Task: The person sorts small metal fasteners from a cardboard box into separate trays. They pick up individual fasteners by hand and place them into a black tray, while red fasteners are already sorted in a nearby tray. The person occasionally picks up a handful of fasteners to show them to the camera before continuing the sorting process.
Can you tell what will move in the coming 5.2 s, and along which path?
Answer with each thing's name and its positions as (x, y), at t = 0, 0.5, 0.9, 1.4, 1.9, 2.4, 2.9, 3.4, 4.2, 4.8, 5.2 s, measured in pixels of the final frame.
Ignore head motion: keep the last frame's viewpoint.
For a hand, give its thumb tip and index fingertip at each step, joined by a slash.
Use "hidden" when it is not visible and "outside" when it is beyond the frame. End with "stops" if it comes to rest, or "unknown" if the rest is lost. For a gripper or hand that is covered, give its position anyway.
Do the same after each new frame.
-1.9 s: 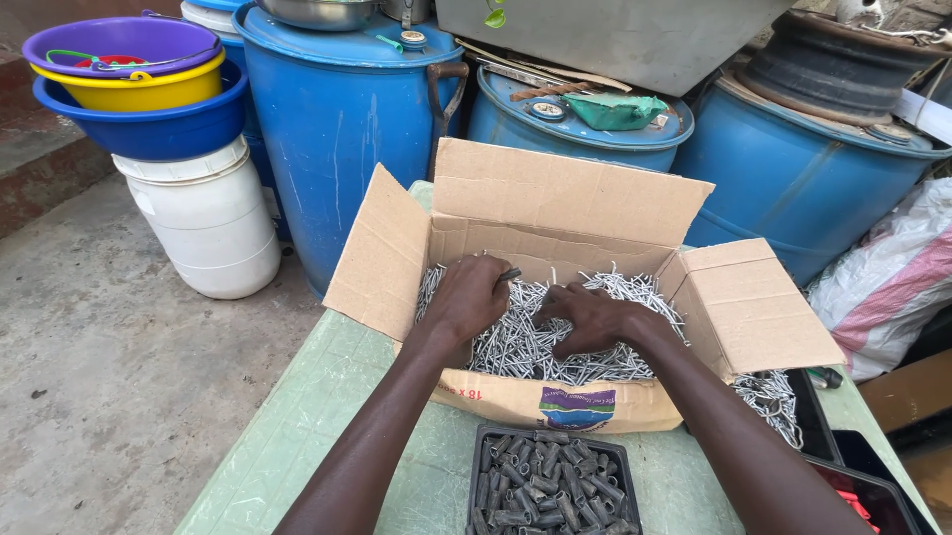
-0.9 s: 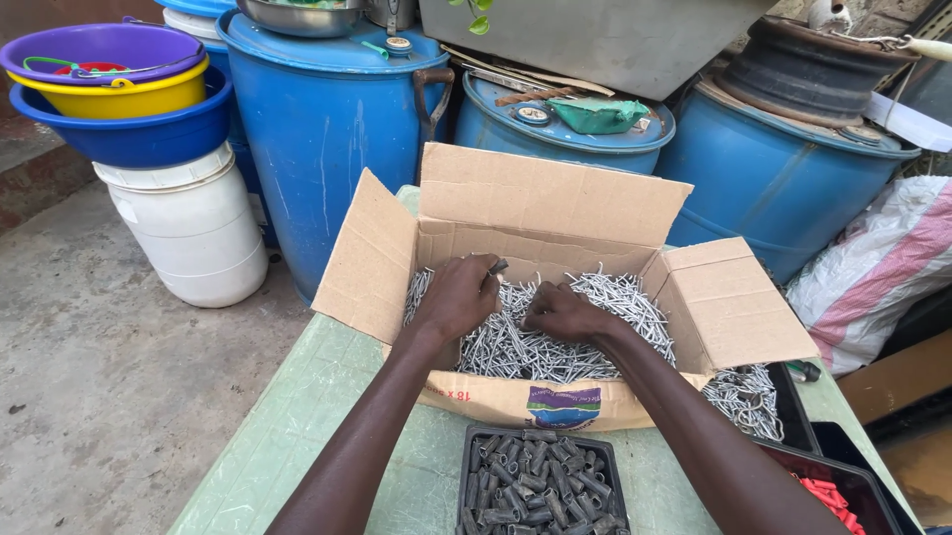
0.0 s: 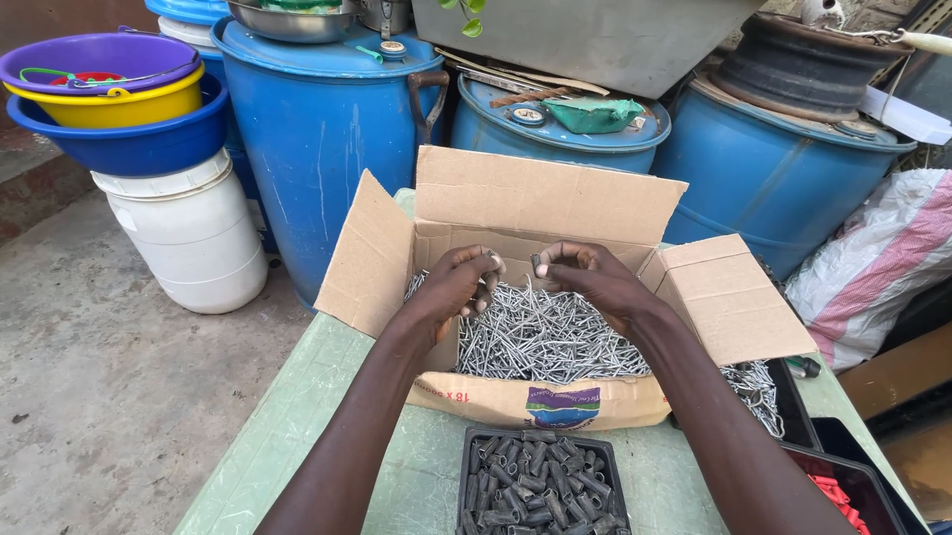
bunch of black tube fasteners: (485, 276) (497, 277) (486, 277) (485, 276) (489, 277) (488, 277) (490, 278) (477, 267) (449, 256) (450, 256) (460, 261)
handful of silver wire pins: hidden hidden hidden hidden hidden hidden hidden (550, 301) (551, 269) (532, 280) hidden
left hand: (495, 264)/(502, 270) (497, 246)/(515, 271) (482, 248)/(496, 263) (482, 247)/(497, 261) (487, 250)/(501, 262) (486, 249)/(502, 262) (487, 251)/(503, 263) (468, 239)/(484, 252) (439, 229)/(455, 236) (441, 229)/(458, 235) (453, 233)/(469, 243)
right hand: (540, 276)/(535, 269) (510, 278)/(506, 261) (560, 383)/(510, 331) (536, 381)/(508, 323) (543, 374)/(505, 319) (533, 379)/(503, 315) (533, 362)/(512, 317) (535, 354)/(515, 303) (553, 311)/(550, 275) (538, 305)/(543, 276) (574, 299)/(565, 257)

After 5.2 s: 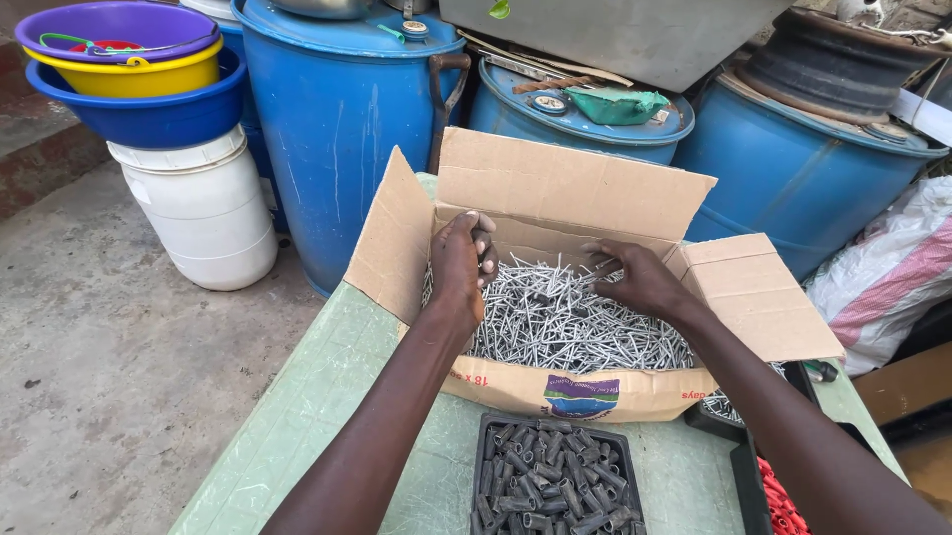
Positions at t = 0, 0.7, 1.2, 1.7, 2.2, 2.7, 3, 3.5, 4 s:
bunch of black tube fasteners: (482, 247) (486, 250) (506, 265) hidden hidden hidden hidden hidden hidden
handful of black tube fasteners: hidden hidden (598, 251) (588, 262) (576, 274) (588, 278) (599, 280) (616, 283) (634, 286)
left hand: (476, 218)/(492, 228) (483, 222)/(500, 229) (510, 238)/(523, 246) (513, 240)/(527, 248) (558, 269)/(567, 267) (537, 273)/(541, 270) (534, 268)/(541, 270) (540, 272)/(546, 279) (539, 274)/(543, 282)
right hand: (593, 292)/(585, 249) (585, 284)/(577, 270) (597, 236)/(587, 238) (532, 286)/(534, 284) (565, 244)/(559, 241) (575, 258)/(573, 268) (546, 303)/(535, 293) (586, 273)/(588, 281) (613, 269)/(601, 267)

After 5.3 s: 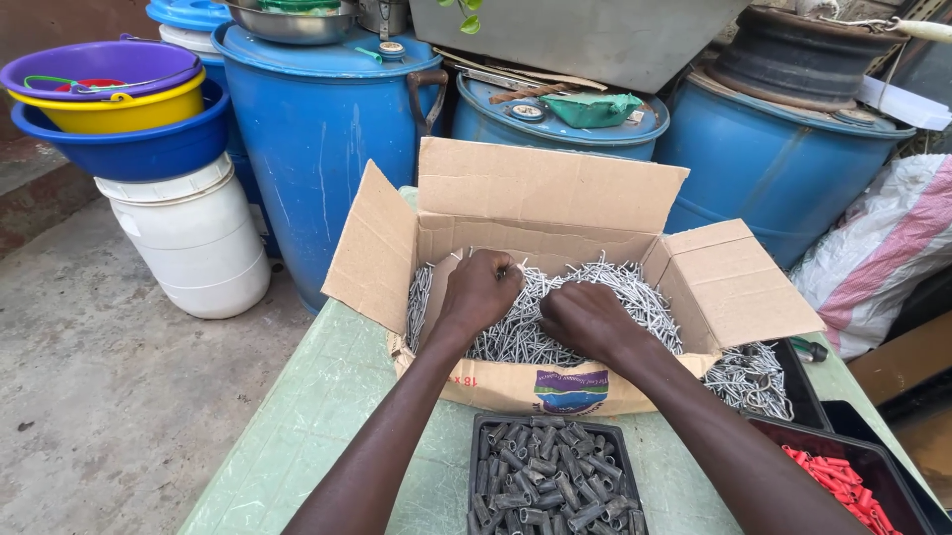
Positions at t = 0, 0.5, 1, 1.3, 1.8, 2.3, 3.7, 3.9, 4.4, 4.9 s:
bunch of black tube fasteners: hidden hidden hidden hidden hidden hidden (635, 354) (622, 355) (556, 405) (539, 478)
handful of black tube fasteners: hidden hidden (634, 302) (635, 302) (636, 303) (638, 303) (631, 355) (622, 358) (556, 408) (540, 482)
left hand: (515, 274)/(518, 288) (501, 316)/(513, 318) (512, 323)/(527, 315) (518, 321)/(522, 318) (514, 331)/(521, 322) (522, 337)/(514, 326) (666, 273)/(694, 329) (621, 284)/(673, 316) (484, 407)/(534, 392) (491, 398)/(541, 383)
right hand: (544, 324)/(564, 324) (555, 298)/(546, 300) (607, 282)/(595, 285) (593, 296)/(585, 294) (584, 277)/(574, 277) (674, 247)/(611, 269) (633, 286)/(602, 309) (634, 310)/(612, 325) (562, 361)/(531, 371) (562, 403)/(510, 420)

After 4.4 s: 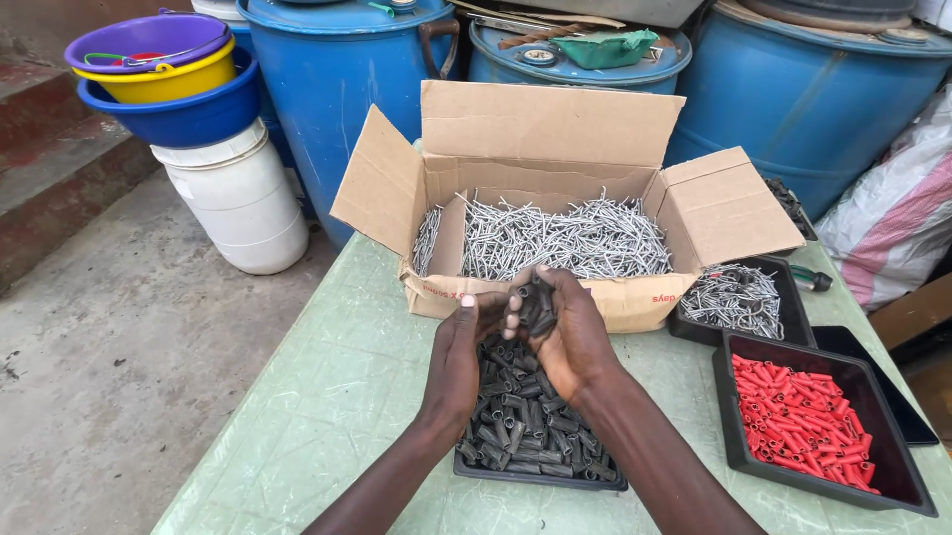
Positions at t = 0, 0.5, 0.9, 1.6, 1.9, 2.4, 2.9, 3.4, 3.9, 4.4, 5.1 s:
bunch of black tube fasteners: (535, 306) (512, 357) hidden hidden hidden hidden hidden hidden hidden hidden hidden
handful of black tube fasteners: (535, 309) (512, 360) hidden hidden hidden hidden hidden hidden hidden hidden hidden
left hand: (465, 298)/(514, 293) (470, 290)/(519, 284) (462, 297)/(508, 308) (492, 300)/(496, 257) (513, 303)/(530, 282) (518, 310)/(527, 293) (518, 299)/(524, 291) stops
right hand: (541, 268)/(515, 279) (532, 295)/(489, 312) (557, 300)/(511, 312) (599, 218)/(591, 209) (568, 270)/(546, 224) (535, 217)/(533, 216) (531, 201)/(535, 201) (536, 188)/(531, 157) (581, 203)/(569, 206) (567, 216)/(568, 225) (556, 229)/(566, 226)

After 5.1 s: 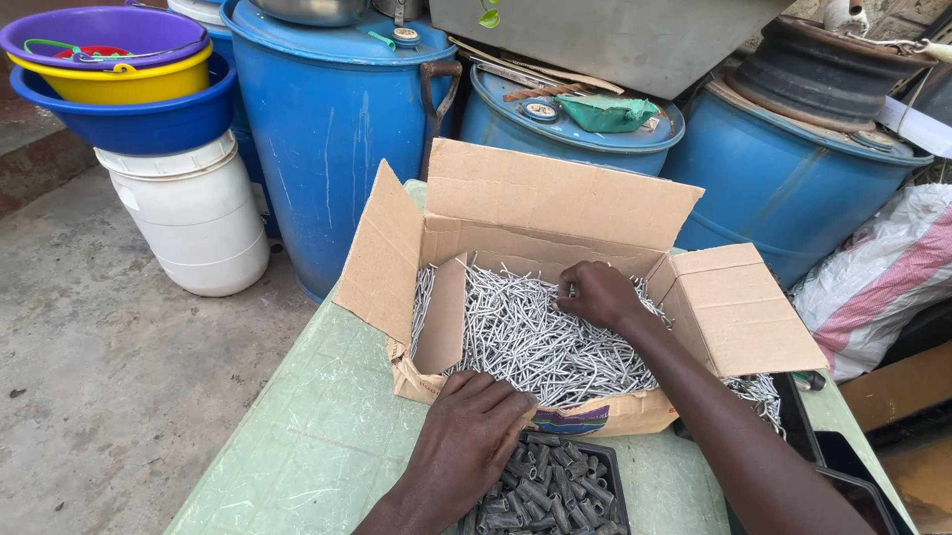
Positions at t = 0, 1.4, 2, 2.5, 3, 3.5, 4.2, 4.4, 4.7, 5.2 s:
left hand: (532, 413)/(533, 408) (528, 422)/(533, 422) (527, 433)/(532, 425) (525, 429)/(528, 423) (529, 438)/(526, 423) (527, 432)/(526, 424) (518, 411)/(526, 419) (520, 453)/(525, 427) (495, 462)/(522, 440) (501, 450)/(519, 440)
right hand: (555, 306)/(566, 305) (512, 405)/(545, 372) (488, 373)/(488, 374) (467, 373)/(480, 380) (476, 355)/(487, 371) (433, 322)/(459, 336) (422, 355)/(435, 350) (429, 353)/(438, 350) (426, 346)/(444, 347) (417, 350)/(441, 350)

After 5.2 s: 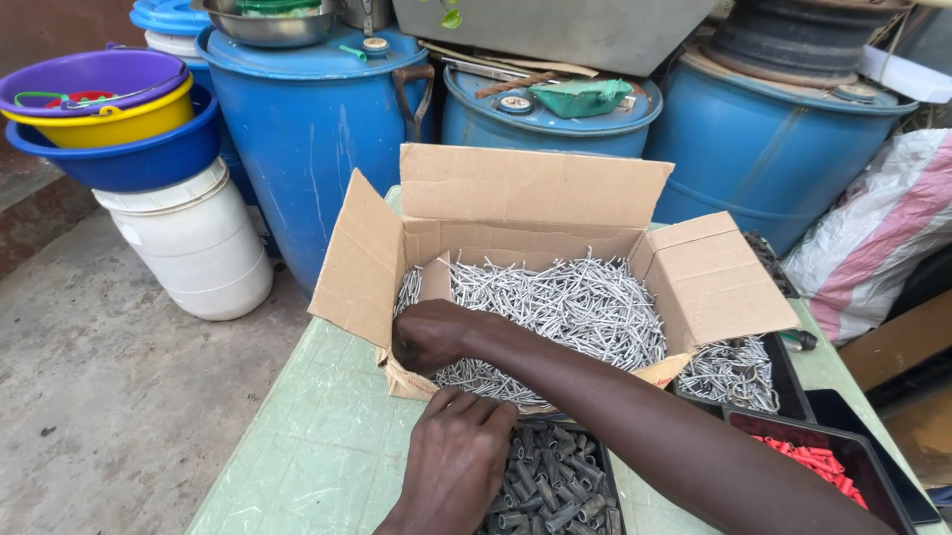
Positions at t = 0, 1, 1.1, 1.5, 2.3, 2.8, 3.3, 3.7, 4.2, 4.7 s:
small bunch of black tube fasteners: hidden hidden hidden (421, 301) (679, 460) (632, 454) (601, 306) hidden hidden hidden
single black tube fastener: hidden hidden hidden hidden hidden (632, 411) (591, 237) (584, 222) (559, 220) (559, 228)
left hand: (490, 438)/(506, 427) (492, 439)/(503, 423) (492, 439)/(501, 426) (488, 439)/(506, 421) (540, 464)/(558, 426) (637, 442)/(646, 410) (583, 243)/(582, 229) (571, 229)/(577, 227) (557, 234)/(561, 220) (556, 228)/(561, 228)
right hand: (406, 351)/(428, 348) (412, 354)/(427, 350) (404, 353)/(422, 355) (416, 325)/(425, 316) (657, 402)/(647, 426) (640, 388)/(596, 422) (599, 256)/(579, 243) (582, 237)/(583, 228) (572, 247)/(560, 227) (554, 253)/(544, 267)

